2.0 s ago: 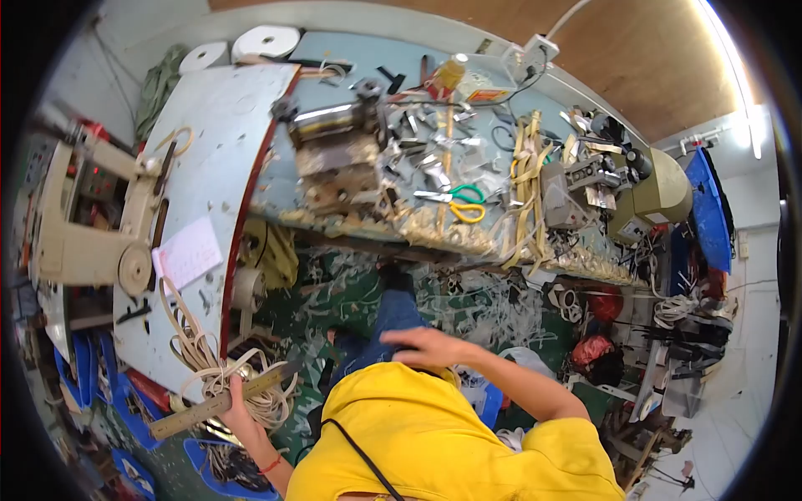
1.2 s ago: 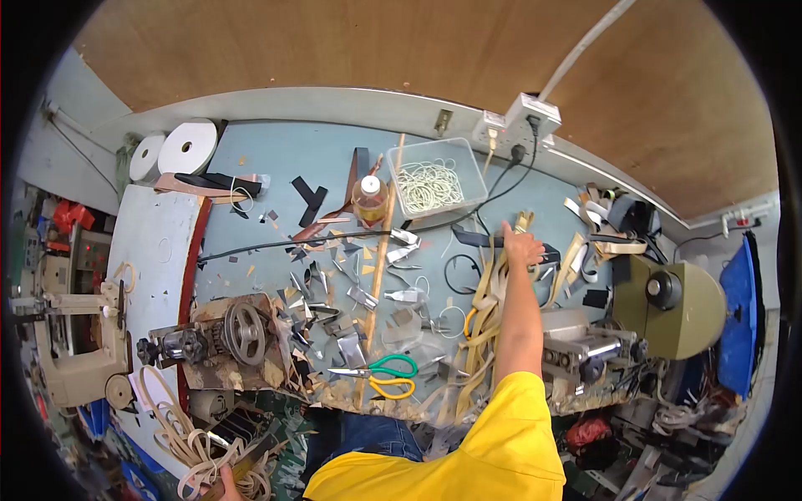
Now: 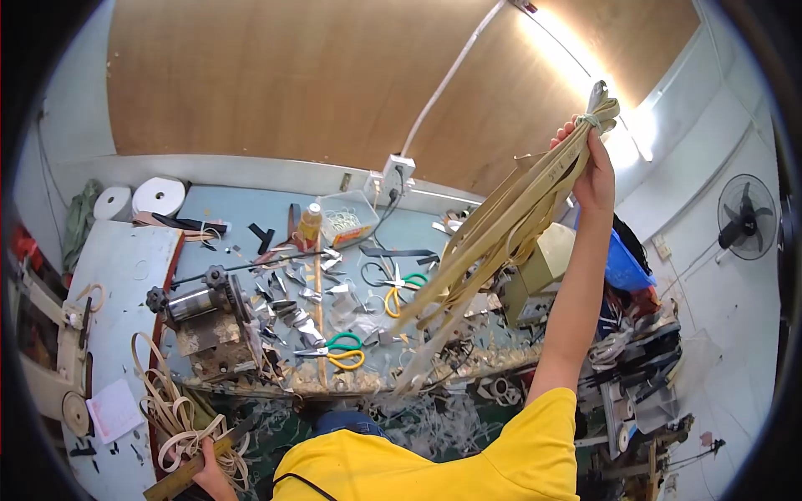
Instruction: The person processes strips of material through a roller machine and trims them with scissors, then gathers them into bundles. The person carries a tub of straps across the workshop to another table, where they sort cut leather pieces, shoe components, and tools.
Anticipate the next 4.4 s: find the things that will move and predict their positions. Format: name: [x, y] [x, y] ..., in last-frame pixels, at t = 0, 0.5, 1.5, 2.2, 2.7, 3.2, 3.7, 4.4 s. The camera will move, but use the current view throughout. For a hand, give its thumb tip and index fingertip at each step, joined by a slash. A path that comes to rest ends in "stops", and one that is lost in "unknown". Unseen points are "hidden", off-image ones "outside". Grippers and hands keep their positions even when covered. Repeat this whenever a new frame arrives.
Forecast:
bundle of thin beige cords: [186, 432] [194, 399] [192, 307] [186, 363] [190, 418] [176, 463] hidden outside
metal ruler: [198, 463] [210, 428] [229, 311] [197, 383] [198, 442] [183, 476] hidden outside
tied bundle of tan straps: [520, 213] [476, 229] [356, 249] [409, 224] [566, 337] [513, 337] [402, 324] [402, 324]
left hand: [199, 440]/[178, 435] [198, 428]/[187, 427] [203, 413]/[196, 423] [200, 437]/[178, 445] [194, 441]/[170, 436] [191, 476]/[169, 477] outside outside
right hand: [594, 130]/[573, 117] [520, 155]/[502, 148] [348, 199]/[358, 197] [395, 189]/[406, 185] [586, 317]/[600, 318] [501, 288]/[515, 278] [175, 446]/[169, 440] [106, 423]/[92, 392]

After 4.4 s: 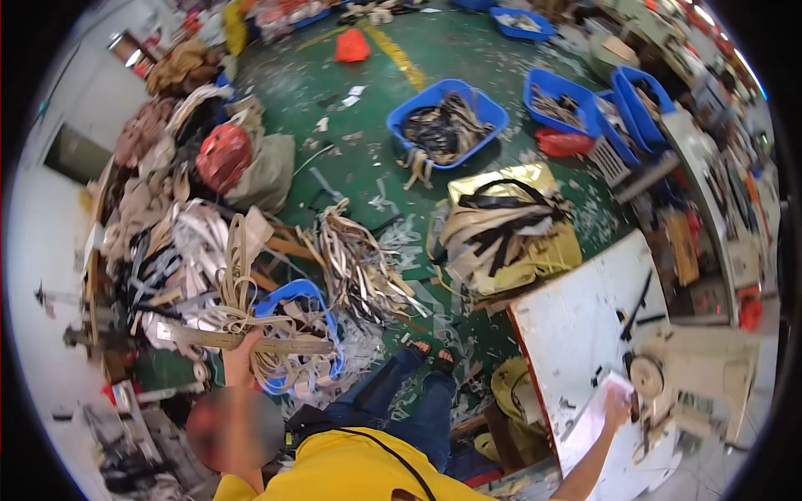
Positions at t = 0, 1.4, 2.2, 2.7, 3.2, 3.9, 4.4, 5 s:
bundle of thin beige cords: [257, 328] hidden hidden hidden hidden [605, 344] stops
metal ruler: [251, 342] hidden hidden hidden hidden [604, 347] stops
large bunch of mixed-color straps: [357, 263] [357, 263] [347, 249] [356, 251] [348, 258] [188, 346] outside outside
left hand: [259, 335]/[252, 321] [300, 271]/[293, 275] [323, 230]/[321, 242] [341, 234]/[328, 239] [329, 256]/[313, 260] [202, 335]/[201, 380] outside unknown
right hand: [609, 390]/[628, 400] [405, 233]/[421, 233] [329, 220]/[340, 220] [339, 235]/[342, 232] [340, 259]/[338, 250] [197, 336]/[185, 335] outside unknown

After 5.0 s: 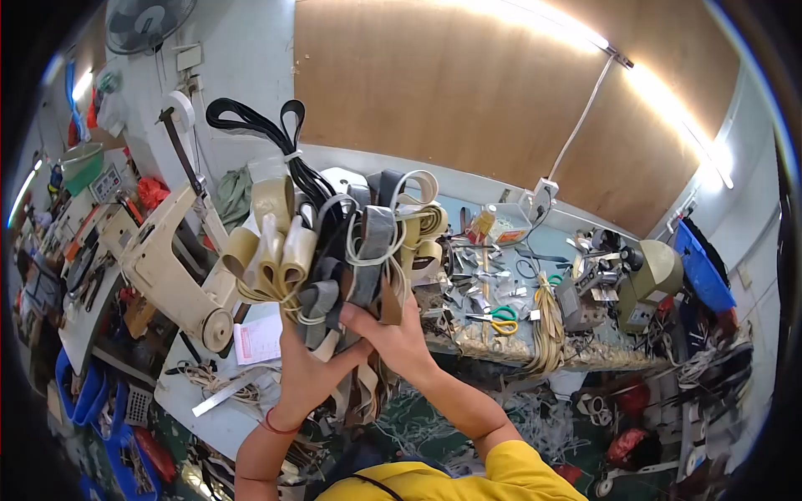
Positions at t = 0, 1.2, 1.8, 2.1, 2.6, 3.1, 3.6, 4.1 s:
bundle of thin beige cords: [223, 386] [223, 386] [223, 386] [223, 386] [223, 386] [222, 379] [265, 470] [287, 432]
metal ruler: [227, 392] [227, 392] [227, 392] [227, 392] [218, 400] [236, 350] [253, 362] [257, 397]
pink and white paper pad: [259, 339] [259, 339] [259, 339] [259, 339] [259, 339] [259, 339] [276, 369] [285, 411]
large bunch of mixed-color straps: [345, 269] [373, 253] [362, 285] stops
left hand: [367, 346]/[329, 291] [377, 222]/[359, 224] [331, 308]/[321, 304] [287, 415]/[276, 416] [247, 437]/[243, 436] [217, 382]/[213, 399] [253, 462]/[257, 458] [281, 428]/[284, 426]
right hand: [338, 311]/[356, 272] [387, 212]/[397, 223] [387, 201]/[385, 200] [280, 339]/[279, 335] [241, 389]/[234, 383] [256, 337]/[246, 331] [261, 361]/[258, 345] [262, 403]/[262, 389]

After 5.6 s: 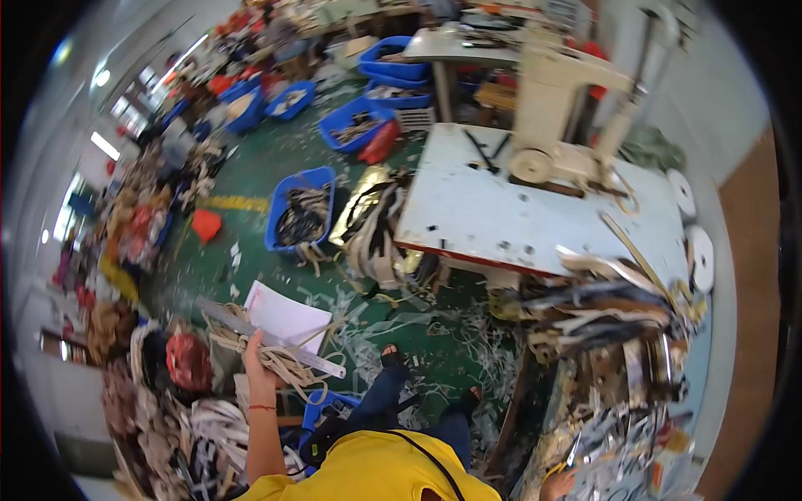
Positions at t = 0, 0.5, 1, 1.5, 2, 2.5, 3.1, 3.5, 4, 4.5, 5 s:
bundle of thin beige cords: [266, 353] [191, 351] [196, 259] [267, 190] [300, 186] stops
metal ruler: [269, 338] [190, 344] [202, 257] [273, 186] [299, 184] [299, 184] [299, 184] hidden hidden hidden hidden
pink and white paper pad: [288, 321] [191, 320] [199, 229] [268, 169] [282, 162] stops
green and yellow scissors: [560, 468] [464, 390] [367, 296] [295, 224] [327, 220] [331, 218] [278, 166] [261, 89] [244, 70] [233, 67] [213, 73]
blue plastic tub of straps: [302, 212] [302, 212] [302, 212] [302, 212] [303, 209] [299, 216] [250, 168] [235, 111] [220, 101] [216, 92] [203, 92]
left hand: [257, 333]/[258, 331] [186, 336]/[186, 339] [191, 242]/[191, 245] [258, 172]/[259, 177] [275, 215]/[269, 214] [261, 213]/[267, 220] [213, 172]/[217, 174] [197, 126]/[201, 127] [188, 109]/[186, 113] [190, 103]/[195, 104] [184, 98]/[188, 100]
right hand: [562, 469]/[580, 464] [447, 403]/[464, 390] [348, 287]/[366, 279] [284, 218]/[296, 209] [317, 212]/[326, 210] [322, 209]/[331, 209] [266, 159]/[272, 155] [251, 89]/[254, 84] [241, 72]/[243, 66] [230, 69]/[232, 64] [211, 75]/[213, 70]

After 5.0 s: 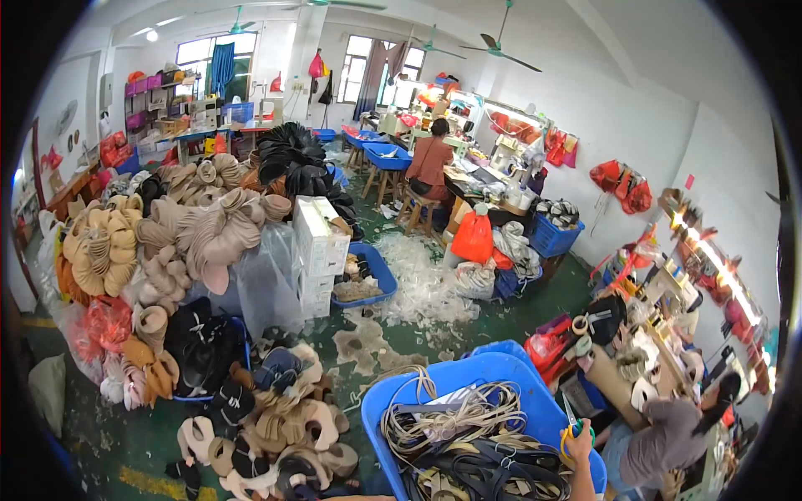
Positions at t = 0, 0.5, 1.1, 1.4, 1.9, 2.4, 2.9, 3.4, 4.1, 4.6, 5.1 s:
green and yellow scissors: [574, 432] [527, 253] [435, 145] [406, 146] [384, 143] [384, 133] [372, 123] [363, 115] [357, 115] [361, 119] [381, 123]
blue plastic tub of straps: [476, 445] [472, 264] [408, 168] [387, 155] [370, 142] [362, 130] [351, 120] [345, 114] [343, 114] [352, 124] [350, 130]
left hand: [412, 489]/[413, 494] [432, 257]/[431, 273] [388, 180]/[382, 184] [359, 161]/[356, 165] [348, 142]/[346, 146] [344, 124]/[340, 127] [335, 113]/[331, 115] [330, 106]/[328, 108] [329, 107]/[328, 109] [338, 125]/[336, 128] [339, 125]/[337, 128]
right hand: [563, 434]/[583, 421] [511, 240]/[522, 230] [430, 144]/[437, 141] [403, 143]/[408, 143] [382, 141]/[386, 142] [381, 129]/[385, 132] [369, 119]/[373, 121] [360, 112]/[364, 114] [355, 112]/[359, 114] [360, 117]/[363, 118] [379, 121]/[381, 121]

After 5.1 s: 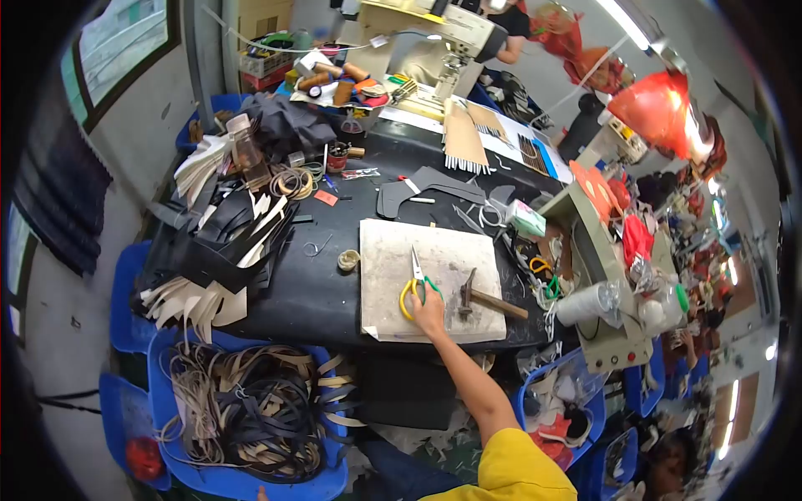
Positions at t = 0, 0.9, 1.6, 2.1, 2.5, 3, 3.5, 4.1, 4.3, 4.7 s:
pile of black and white leather pieces: [226, 257] [226, 257] [226, 257] [226, 257] [226, 257] [226, 257] [224, 254] [232, 263] [239, 283] [226, 285]
left hand: [259, 489]/[263, 489] [417, 402]/[412, 391] [393, 292]/[384, 280] [390, 294]/[383, 280] [391, 295]/[383, 280] [391, 290]/[383, 280] [234, 203]/[210, 217] [221, 220]/[211, 225] [209, 252]/[205, 253] [219, 246]/[224, 251]
right hand: [410, 300]/[423, 285] [577, 335]/[578, 332] [548, 340]/[558, 339] [541, 353]/[542, 359] [507, 271]/[514, 263] [422, 240]/[427, 227] stops

